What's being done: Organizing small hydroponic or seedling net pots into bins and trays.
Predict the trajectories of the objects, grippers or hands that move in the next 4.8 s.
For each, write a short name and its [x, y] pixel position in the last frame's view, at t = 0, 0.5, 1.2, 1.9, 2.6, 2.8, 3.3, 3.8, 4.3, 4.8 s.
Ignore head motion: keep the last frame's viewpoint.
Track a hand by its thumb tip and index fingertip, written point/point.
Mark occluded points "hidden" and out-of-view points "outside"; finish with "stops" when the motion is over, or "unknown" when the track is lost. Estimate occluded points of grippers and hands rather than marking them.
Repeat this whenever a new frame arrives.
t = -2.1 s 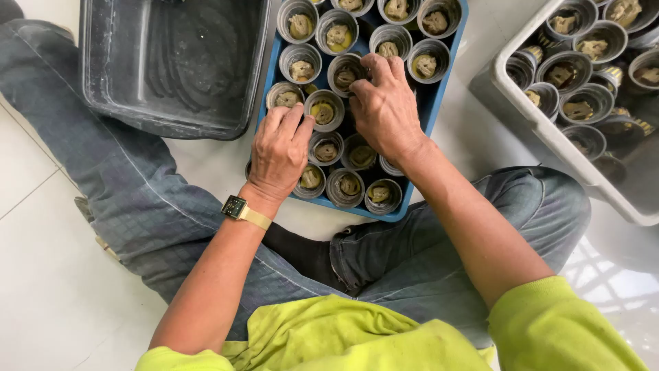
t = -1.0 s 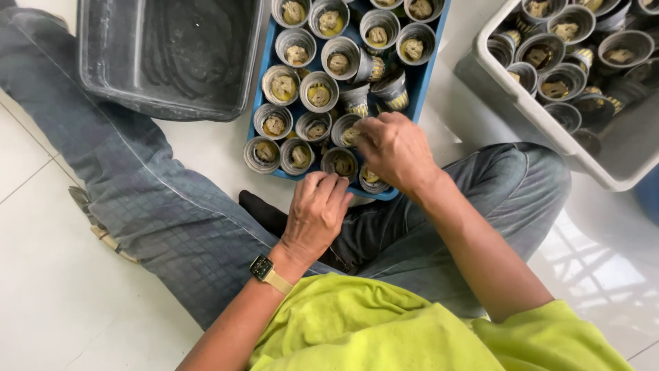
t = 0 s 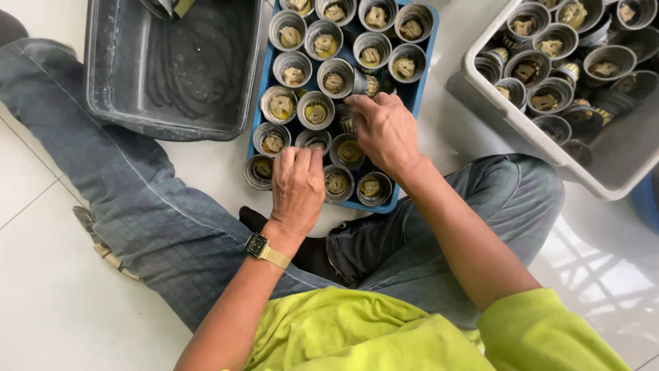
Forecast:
gray net pot with plug: [348, 116] [351, 112] [348, 110] [361, 122] stops
gray net pot with plug: [337, 78] [337, 78] [337, 78] [359, 73] [379, 82] [374, 84] [370, 90] stops
left hand: [318, 163]/[318, 152] [319, 162]/[318, 150] [326, 158]/[319, 154] [352, 118]/[344, 96] [339, 108]/[351, 73] [342, 109]/[354, 84] [345, 108]/[355, 85] [342, 111]/[349, 87] [354, 94]/[359, 70] [355, 96]/[361, 69]
right hand: [355, 114]/[351, 101] [364, 114]/[366, 113] [364, 107]/[365, 105] [364, 85]/[365, 73] [384, 81]/[386, 75] [382, 82]/[380, 77] [394, 85]/[408, 95] [408, 90]/[407, 93] [411, 75]/[409, 61] [408, 89]/[406, 76]

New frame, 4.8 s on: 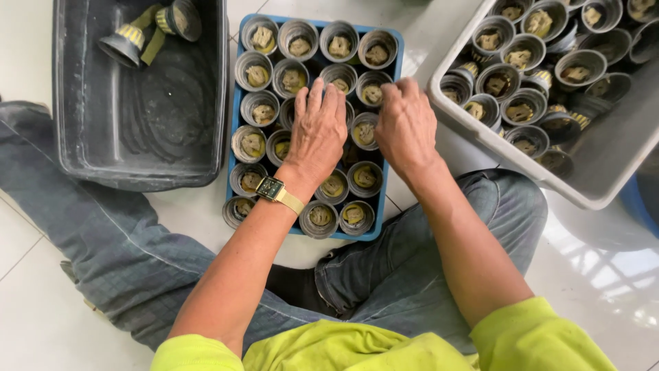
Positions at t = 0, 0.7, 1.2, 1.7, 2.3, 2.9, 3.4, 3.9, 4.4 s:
blue tray of net pots: [312, 127] [312, 127] [338, 131] [324, 164] [294, 296] outside outside outside outside
left hand: [334, 116]/[337, 89] [340, 98]/[338, 101] [350, 98]/[338, 97] [234, 238]/[220, 224] [231, 283]/[230, 246] [184, 356]/[201, 304] outside outside outside
right hand: [388, 105]/[384, 91] [381, 120]/[391, 123] [395, 127]/[396, 128] [398, 153]/[399, 153] [386, 237]/[380, 229] [397, 271]/[388, 256] [324, 286]/[311, 275] outside outside

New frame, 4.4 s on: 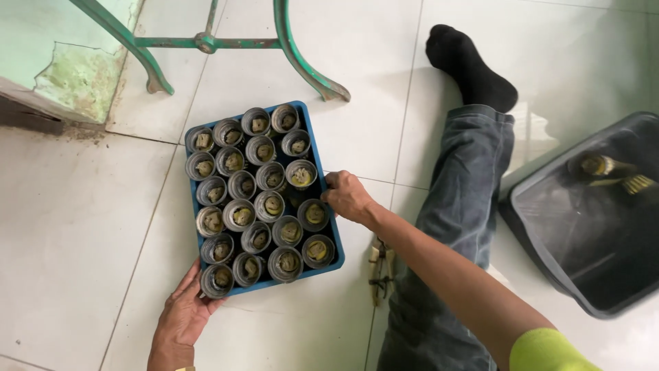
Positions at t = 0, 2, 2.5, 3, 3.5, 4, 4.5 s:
blue tray of net pots: [263, 199] hidden hidden hidden [372, 160] stops
black plastic tub: [597, 211] hidden hidden hidden outside outside [653, 147]
right hand: [326, 196]/[325, 195] outside outside outside outside outside outside

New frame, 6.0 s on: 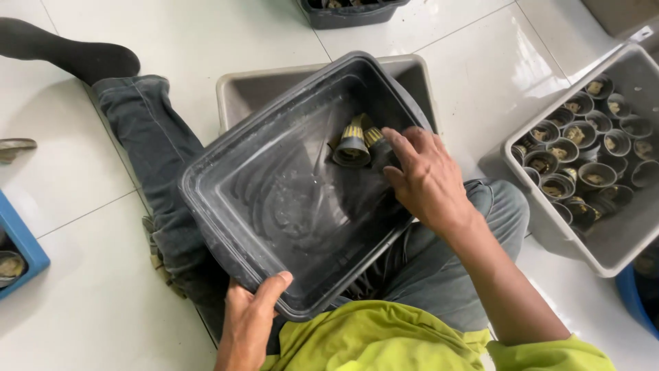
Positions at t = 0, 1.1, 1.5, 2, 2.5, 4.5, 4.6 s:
black plastic tub: [307, 185] [94, 229] [28, 228] outside [6, 218] hidden hidden
net pot with wick: [351, 147] [340, 140] [254, 131] [282, 155] stops
net pot with wick: [381, 149] [292, 151] [270, 152] [260, 162] [256, 175] [305, 190] [305, 190]
left hand: [284, 271]/[282, 261] [153, 334]/[181, 319] [138, 315]/[164, 306] [129, 309]/[162, 299] [129, 304]/[163, 293] outside unknown
right hand: [387, 168]/[392, 137] [353, 130]/[354, 129] [271, 148]/[261, 138] [266, 152]/[260, 124] [257, 163]/[256, 147] [411, 172]/[412, 160] [382, 203]/[386, 186]

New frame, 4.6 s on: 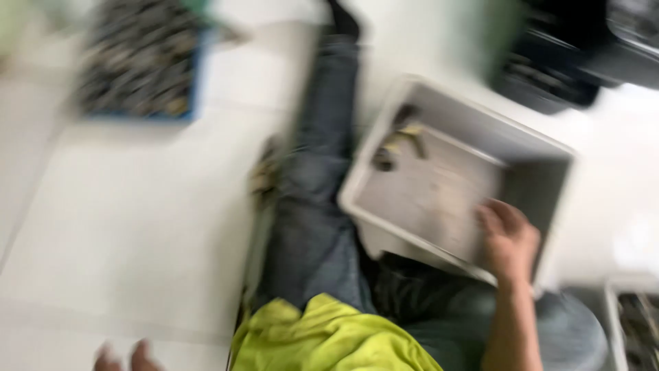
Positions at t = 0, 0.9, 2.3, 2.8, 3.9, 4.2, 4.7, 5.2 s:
gray plastic bin: [458, 185] [497, 168] [493, 126] [500, 128] [544, 143] stops
black tub full of net pots: [628, 26] [628, 26] outside outside outside stops
net pot with wick: [407, 118] [407, 118] [407, 118] [407, 118] [436, 196] [444, 216] [458, 210] [451, 215]
net pot with wick: [385, 157] [385, 157] [385, 157] [385, 157] [472, 225] [483, 220] [482, 215] [460, 228]
right hand: [482, 213]/[491, 203] outside outside/[644, 163] [650, 174]/[629, 175] [502, 217]/[482, 204] [510, 208]/[502, 197] [515, 194]/[509, 187] [490, 216]/[482, 207]

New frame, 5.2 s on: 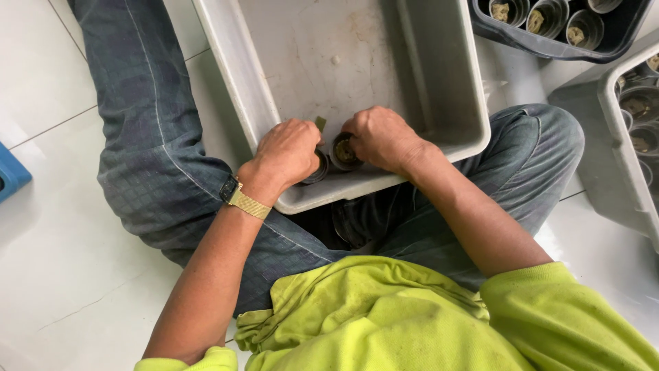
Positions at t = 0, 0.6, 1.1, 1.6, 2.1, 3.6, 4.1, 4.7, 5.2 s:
net pot with wick: [346, 150] [338, 153] [337, 143] [338, 123] [313, 127] [305, 138] [317, 135] [322, 115] hidden
gray net pot: hidden hidden outside outside hidden [349, 137] [347, 139] [348, 132] [350, 131]
left hand: [304, 149]/[314, 143] [313, 136]/[325, 131] [318, 133]/[323, 129] [328, 126]/[333, 121] [331, 104]/[320, 134] [323, 123]/[338, 112] [331, 132]/[339, 120] [333, 128]/[351, 108] [336, 122]/[350, 109]
right hand: [356, 141]/[345, 132] [343, 144]/[333, 133] outside outside outside [351, 121]/[349, 118] outside outside outside

